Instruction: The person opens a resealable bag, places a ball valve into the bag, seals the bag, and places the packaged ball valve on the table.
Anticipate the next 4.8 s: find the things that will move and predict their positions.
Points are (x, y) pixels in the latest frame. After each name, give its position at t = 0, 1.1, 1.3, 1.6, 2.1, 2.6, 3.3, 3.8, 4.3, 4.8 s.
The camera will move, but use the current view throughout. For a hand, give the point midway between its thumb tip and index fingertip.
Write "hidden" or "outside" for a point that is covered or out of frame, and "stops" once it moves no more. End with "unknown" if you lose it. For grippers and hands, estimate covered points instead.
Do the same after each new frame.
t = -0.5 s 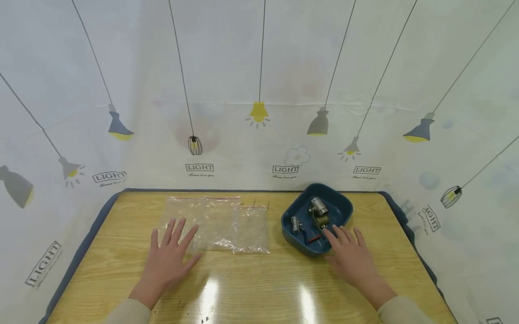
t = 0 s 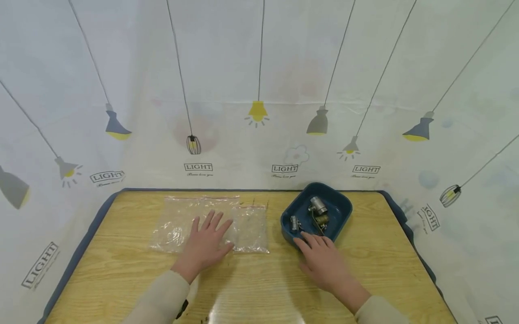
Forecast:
small clear resealable bag: (251, 229) (251, 229) (250, 232) (251, 242) (248, 249) (247, 252) (250, 261) (253, 268) (251, 272) (254, 276)
left hand: (234, 228) (262, 230) (266, 235) (268, 238) (266, 249) (258, 231) (254, 234) (248, 239) (254, 244) (256, 241)
right hand: (295, 248) (277, 261) (276, 263) (277, 264) (278, 266) stops

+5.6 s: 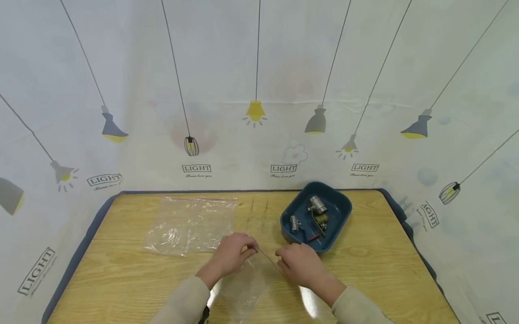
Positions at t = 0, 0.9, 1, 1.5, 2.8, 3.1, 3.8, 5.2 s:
right hand: (278, 254) (273, 247) (273, 247) (271, 252) (271, 257) (269, 258) (268, 257) (264, 255)

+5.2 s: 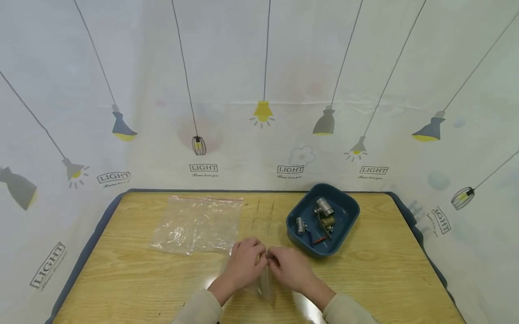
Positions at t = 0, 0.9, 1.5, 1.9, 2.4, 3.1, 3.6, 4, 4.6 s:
left hand: (266, 253) (261, 256) (256, 258) (260, 249) (258, 251) (260, 252) (260, 248) (258, 250) (255, 249)

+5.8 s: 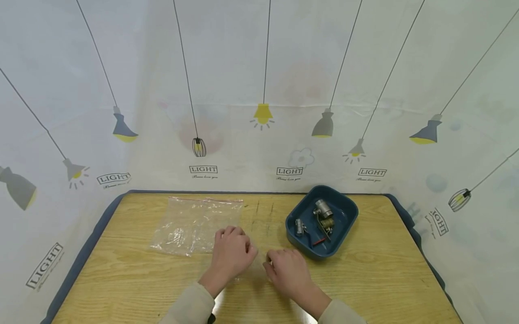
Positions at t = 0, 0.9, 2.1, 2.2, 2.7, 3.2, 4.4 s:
left hand: (249, 246) (258, 259) (249, 257) (249, 257) (250, 256) stops
right hand: (268, 259) (271, 253) (274, 258) (275, 258) (284, 243) (294, 230) (299, 230)

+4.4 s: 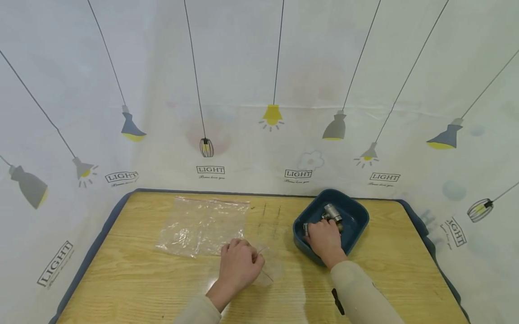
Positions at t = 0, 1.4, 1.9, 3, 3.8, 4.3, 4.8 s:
small silver ball valve with dark handle: (307, 229) (306, 229) (309, 227) (284, 258) (273, 271) (272, 271) hidden
right hand: (306, 234) (304, 228) (307, 224) (284, 251) (272, 263) stops

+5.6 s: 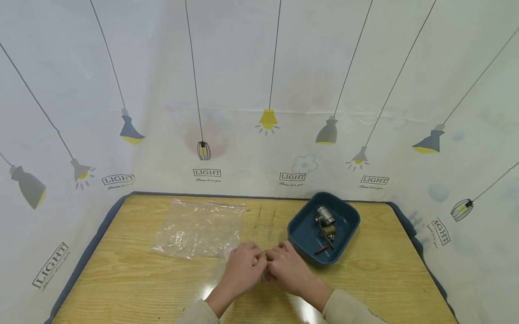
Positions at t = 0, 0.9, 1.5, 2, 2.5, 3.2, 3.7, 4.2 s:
small clear resealable bag: (247, 269) (246, 264) (246, 263) (244, 262) (246, 263) (245, 268) (248, 267) (259, 256)
left hand: (265, 257) (265, 253) (264, 250) (265, 248) (263, 250) (253, 249) (252, 245) (244, 230)
right hand: (265, 265) (264, 258) (265, 259) (274, 254) (272, 258) (273, 250) (269, 242) (270, 240)

